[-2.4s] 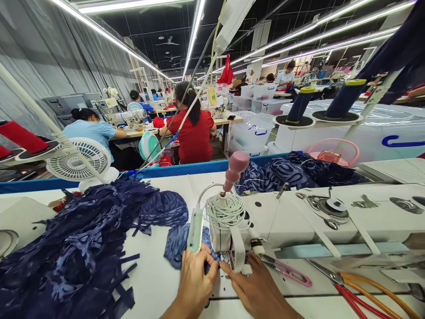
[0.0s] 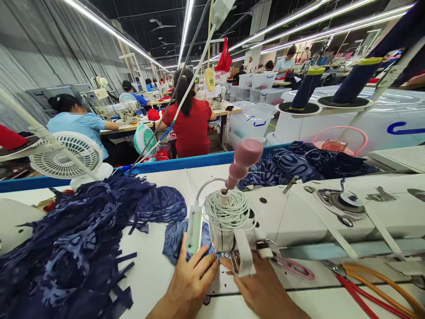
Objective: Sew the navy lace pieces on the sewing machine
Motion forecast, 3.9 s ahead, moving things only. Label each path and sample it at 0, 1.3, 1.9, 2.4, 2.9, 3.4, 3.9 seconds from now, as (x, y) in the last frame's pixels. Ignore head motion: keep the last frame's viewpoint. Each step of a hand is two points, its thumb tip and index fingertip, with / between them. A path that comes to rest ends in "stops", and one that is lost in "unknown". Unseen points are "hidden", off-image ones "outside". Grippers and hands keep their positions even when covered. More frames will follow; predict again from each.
blue patterned lace cup piece: (181, 241) (181, 232) stops
left hand: (210, 268)/(221, 264) (205, 260)/(220, 247) (202, 258)/(219, 249) (197, 259)/(218, 253) (202, 266)/(220, 253) (201, 259)/(217, 249) (199, 250)/(208, 250)
right hand: (238, 264)/(222, 258) (250, 267)/(246, 276) (252, 264)/(241, 261) (255, 260)/(246, 265) (251, 264)/(243, 262) (253, 260)/(242, 260) (251, 260)/(240, 260)

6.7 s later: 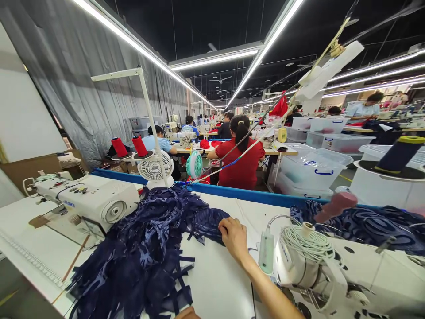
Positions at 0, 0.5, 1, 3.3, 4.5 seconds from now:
right hand: (217, 225)/(220, 225) (213, 222)/(216, 221) (208, 230)/(206, 236) unknown

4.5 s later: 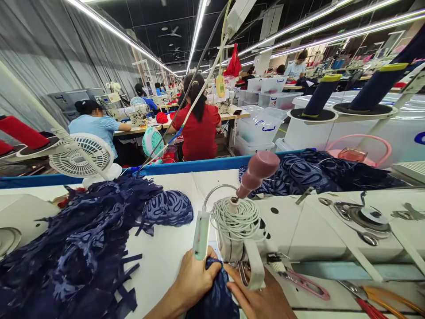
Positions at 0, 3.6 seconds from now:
right hand: (237, 281)/(227, 266) (263, 274)/(249, 274)

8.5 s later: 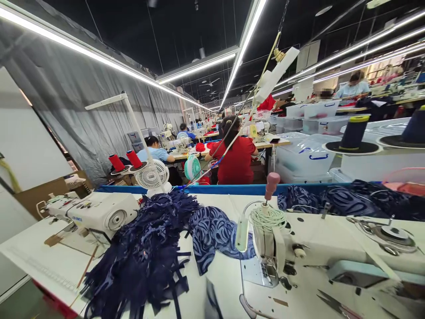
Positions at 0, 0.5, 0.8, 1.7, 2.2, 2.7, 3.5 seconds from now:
navy lace bra band: (189, 250) outside outside outside outside stops

